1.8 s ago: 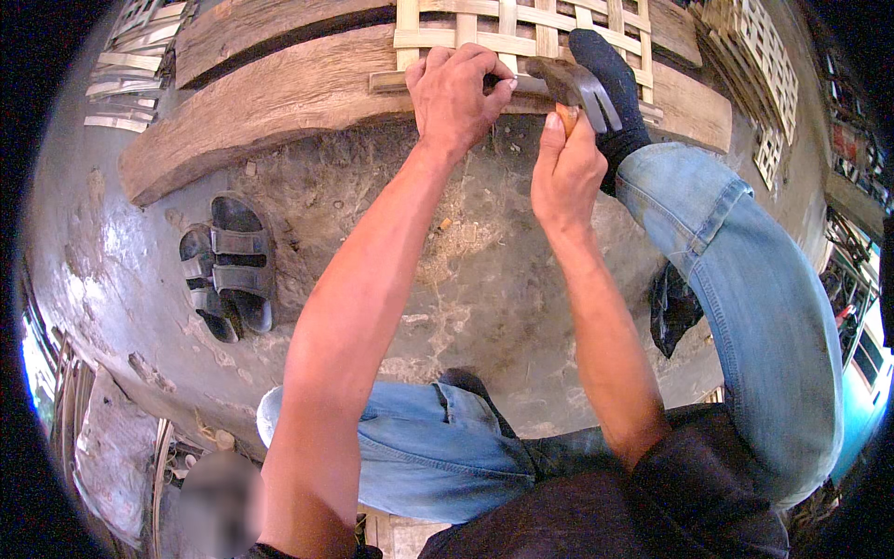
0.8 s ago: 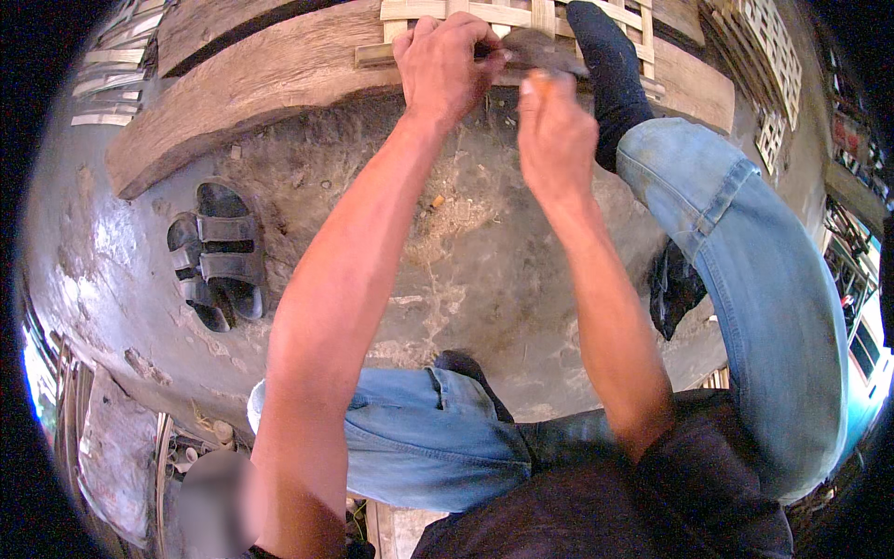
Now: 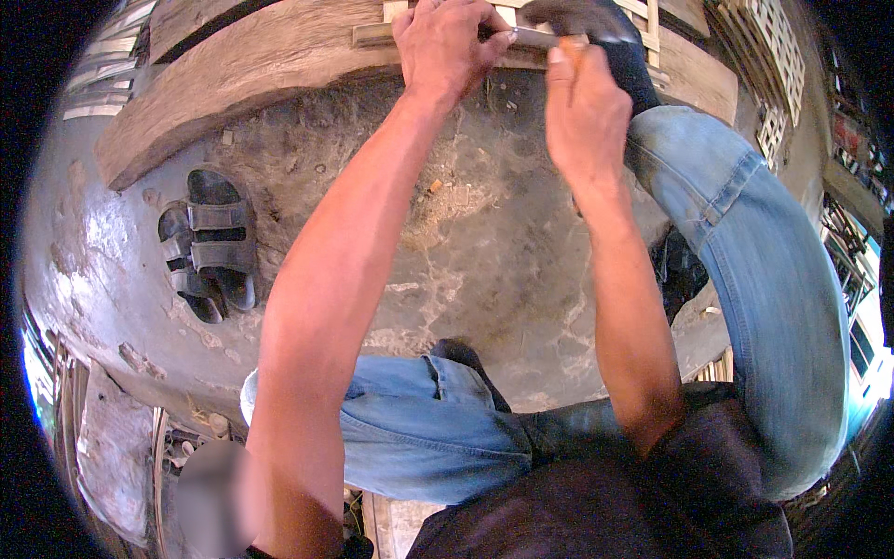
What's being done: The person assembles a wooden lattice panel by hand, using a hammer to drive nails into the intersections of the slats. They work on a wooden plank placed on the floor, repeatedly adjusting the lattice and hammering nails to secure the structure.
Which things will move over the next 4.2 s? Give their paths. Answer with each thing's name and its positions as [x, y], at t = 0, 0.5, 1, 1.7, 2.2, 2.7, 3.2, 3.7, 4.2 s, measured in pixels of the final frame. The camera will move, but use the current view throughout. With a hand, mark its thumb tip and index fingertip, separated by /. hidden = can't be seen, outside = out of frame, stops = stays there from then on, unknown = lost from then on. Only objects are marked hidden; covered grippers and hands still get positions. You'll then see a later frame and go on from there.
claw hammer with orange and green handle: [571, 46] [572, 58] [603, 63] [573, 53] [561, 57] [506, 60] [579, 50] [626, 78] [585, 76]
left hand: [508, 34]/[491, 31] [495, 28]/[478, 8] [461, 22]/outside [460, 19]/outside [457, 19]/outside [455, 15]/outside [455, 16]/outside [456, 19]/outside [462, 27]/outside
right hand: [552, 48]/[567, 57] [554, 62]/[561, 60] [583, 64]/[585, 74] [562, 45]/[574, 58] [537, 61]/[560, 61] [483, 83]/[509, 72] [550, 57]/[564, 57] [597, 66]/[580, 79] [565, 67]/[547, 83]

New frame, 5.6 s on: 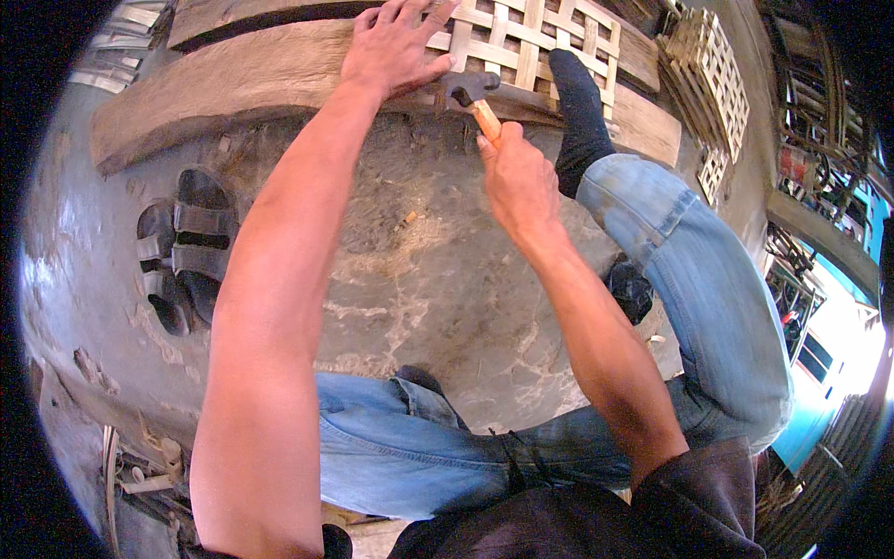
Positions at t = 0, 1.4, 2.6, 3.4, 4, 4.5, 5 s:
claw hammer with orange and green handle: [486, 119] [534, 140] [547, 143] [564, 152] [521, 135] [528, 122] [535, 134]
right hand: [479, 141]/[501, 144] [525, 175]/[511, 188] [545, 158]/[501, 173] [545, 161]/[498, 172] [523, 158]/[481, 165] [527, 142]/[515, 153] [516, 145]/[515, 159]

